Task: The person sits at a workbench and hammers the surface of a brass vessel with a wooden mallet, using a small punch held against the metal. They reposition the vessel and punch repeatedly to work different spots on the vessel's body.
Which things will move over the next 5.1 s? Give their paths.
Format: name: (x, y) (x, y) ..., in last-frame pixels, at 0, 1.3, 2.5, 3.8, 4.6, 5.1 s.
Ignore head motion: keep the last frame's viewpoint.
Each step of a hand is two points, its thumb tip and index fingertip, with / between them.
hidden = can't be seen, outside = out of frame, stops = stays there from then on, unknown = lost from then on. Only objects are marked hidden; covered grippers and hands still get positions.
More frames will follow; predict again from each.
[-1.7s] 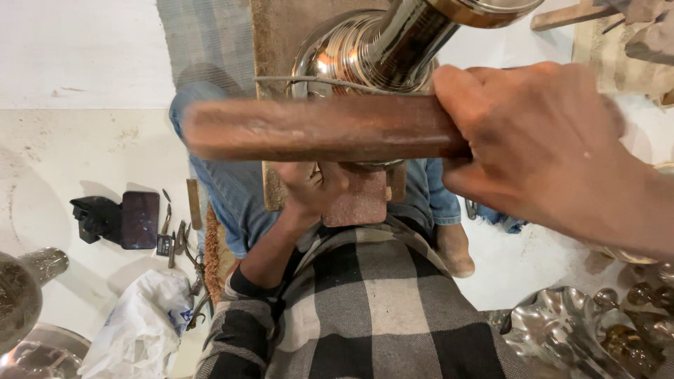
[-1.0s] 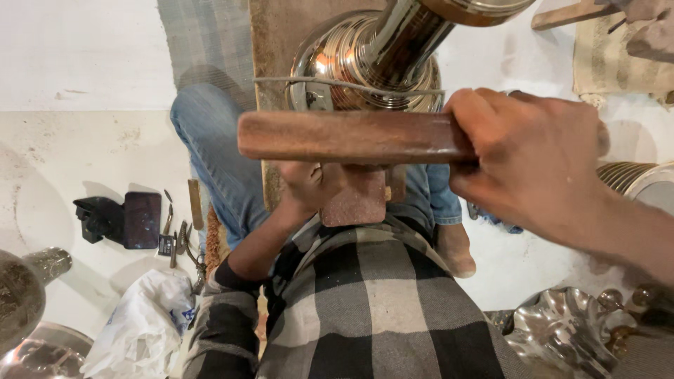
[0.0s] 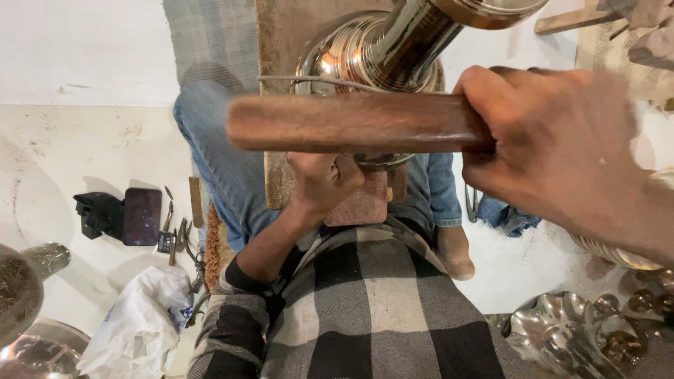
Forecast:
wooden mallet stick: (400, 122) (527, 212) (422, 116) (475, 182) (445, 142) (426, 157)
small metal punch: hidden (419, 155) (322, 119) (417, 162) hidden hidden
left hand: (343, 144)/(355, 132) (396, 149)/(423, 150) (334, 130)/(335, 108) (395, 162)/(415, 154) (337, 155)/(345, 144) (359, 159)/(358, 143)
right hand: (473, 150)/(480, 115) (443, 207)/(456, 208) (462, 165)/(473, 151) (464, 201)/(470, 195) (509, 180)/(518, 150) (483, 162)/(506, 153)

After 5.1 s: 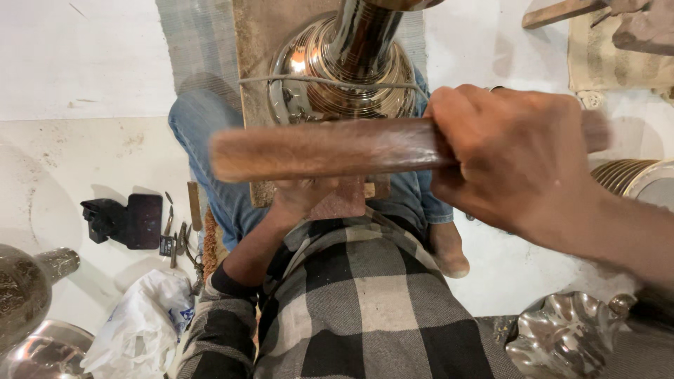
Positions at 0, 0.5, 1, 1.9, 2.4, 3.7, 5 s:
wooden mallet stick: (390, 145) (412, 152) (432, 142) (421, 185) (487, 158) (415, 125) (445, 133)
small metal punch: hidden hidden (380, 132) (391, 168) (383, 143) hidden (357, 115)
left hand: (334, 154)/(328, 137) (351, 165)/(348, 137) (367, 146)/(379, 120) (375, 154)/(393, 157) (360, 150)/(382, 129) (321, 145)/(326, 141) (343, 127)/(371, 103)
right hand: (446, 148)/(465, 136) (448, 159)/(448, 139) (411, 192)/(418, 187) (415, 192)/(425, 194) (450, 187)/(455, 176) (449, 127)/(457, 109) (395, 181)/(401, 177)

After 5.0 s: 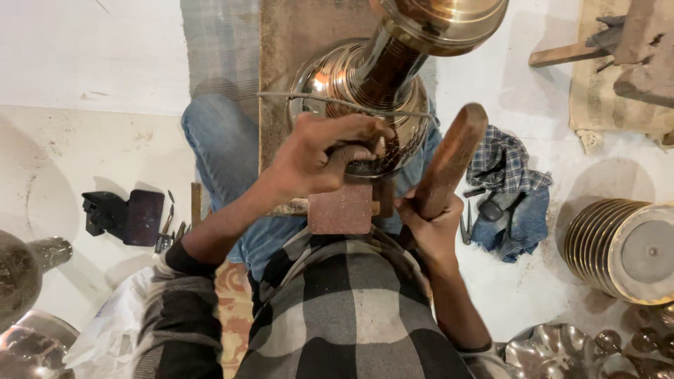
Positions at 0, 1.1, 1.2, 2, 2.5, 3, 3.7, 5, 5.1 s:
wooden mallet stick: (451, 160) (437, 230) (441, 228) (435, 229) (487, 212) (443, 151) (480, 159) (511, 235) (451, 184)
small metal punch: (371, 137) (400, 182) (401, 188) (395, 193) (400, 175) (395, 162) (390, 145) (394, 166) (394, 159)
left hand: (356, 146)/(385, 128) (377, 171)/(399, 186) (377, 172)/(402, 187) (380, 180)/(400, 192) (380, 174)/(407, 168) (345, 151)/(372, 127) (362, 154)/(390, 133) (367, 162)/(402, 166) (374, 164)/(404, 157)
right hand: (399, 202)/(406, 198) (403, 218)/(414, 215) (402, 217)/(414, 214) (419, 207)/(424, 219) (431, 214)/(436, 216) (481, 186)/(491, 155) (469, 192)/(479, 175) (437, 213)/(447, 211) (449, 210)/(455, 204)

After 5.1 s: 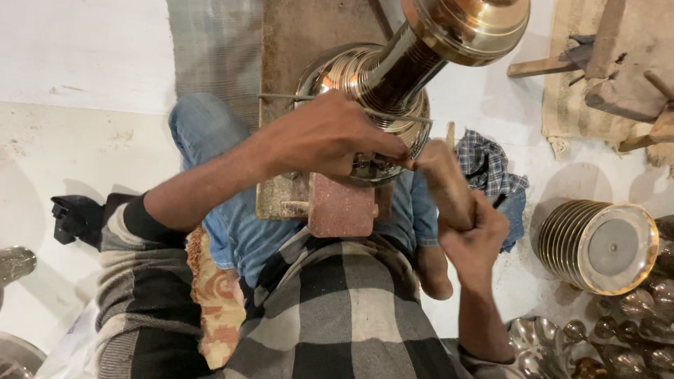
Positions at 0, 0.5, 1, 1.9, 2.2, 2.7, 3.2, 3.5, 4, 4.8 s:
wooden mallet stick: (447, 186) (454, 142) (442, 119) (450, 169) (443, 209) (442, 216) (477, 224) (441, 206) (433, 140) (426, 142)
small metal punch: (400, 162) hidden hidden hidden (389, 177) (396, 149) (395, 163) (387, 162) hidden hidden
left hand: (379, 167)/(411, 161) (346, 148)/(369, 126) (327, 143)/(342, 127) (363, 165)/(395, 148) (373, 185)/(395, 174) (362, 153)/(404, 156) (364, 151)/(407, 158) (354, 145)/(395, 152) (346, 147)/(365, 126) (328, 145)/(344, 134)
right hand: (445, 211)/(451, 206) (492, 179)/(503, 156) (495, 160)/(511, 122) (468, 203)/(481, 192) (438, 220)/(449, 218) (413, 223)/(425, 226) (429, 237)/(451, 217) (441, 231)/(464, 211) (477, 195)/(465, 129) (474, 170)/(437, 110)

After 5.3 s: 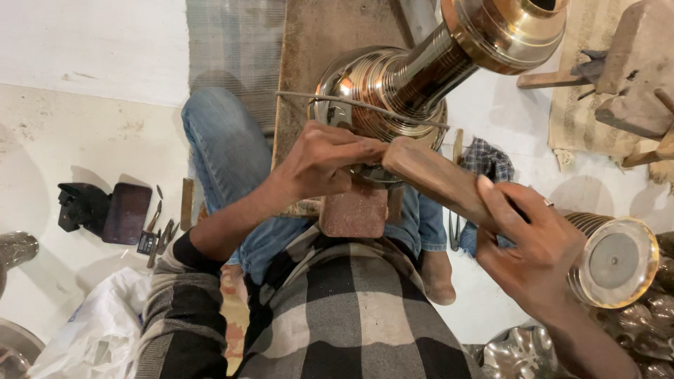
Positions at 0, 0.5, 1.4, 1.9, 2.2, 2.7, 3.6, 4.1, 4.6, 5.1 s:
wooden mallet stick: (451, 187) (442, 206) (477, 169) (447, 147) (424, 135) (420, 156) (448, 173) (500, 197) (433, 176) (447, 178)
small metal punch: hidden (387, 146) (386, 150) hidden hidden hidden hidden (334, 134) (386, 170) hidden
left hand: (372, 168)/(390, 147) (369, 161)/(396, 148) (366, 154)/(391, 136) (341, 141)/(364, 132) (332, 145)/(345, 130) (335, 155)/(345, 147) (343, 147)/(369, 137) (352, 147)/(349, 122) (373, 171)/(393, 148) (377, 170)/(376, 168)
right hand: (485, 226)/(491, 188) (448, 232)/(467, 203) (477, 211)/(493, 161) (495, 184)/(464, 121) (493, 183)/(432, 111) (483, 195)/(419, 132) (482, 190)/(468, 158) (427, 198)/(450, 185) (435, 220)/(461, 186) (502, 214)/(501, 189)

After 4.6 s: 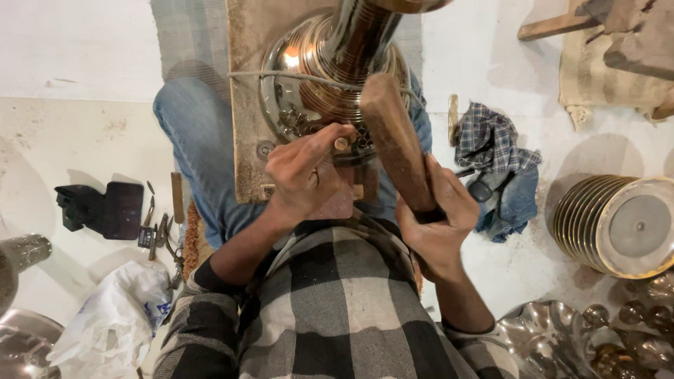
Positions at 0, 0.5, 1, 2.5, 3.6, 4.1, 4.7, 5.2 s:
wooden mallet stick: (400, 147) (391, 148) (403, 156) (418, 181) (398, 139) (400, 144) (470, 181) (401, 197)
small metal punch: (341, 145) hidden hidden hidden hidden hidden (390, 151) hidden
left hand: (331, 148)/(342, 121) (339, 147)/(336, 145) (356, 171)/(355, 148) (358, 157)/(388, 145) (317, 148)/(328, 123) (347, 150)/(351, 134) (361, 151)/(387, 139) (360, 130)/(407, 142)
right hand: (407, 197)/(431, 156) (465, 184)/(443, 154) (450, 205)/(450, 168) (427, 223)/(450, 198) (457, 166)/(423, 120) (463, 190)/(464, 139) (446, 225)/(469, 183) (396, 233)/(421, 202)

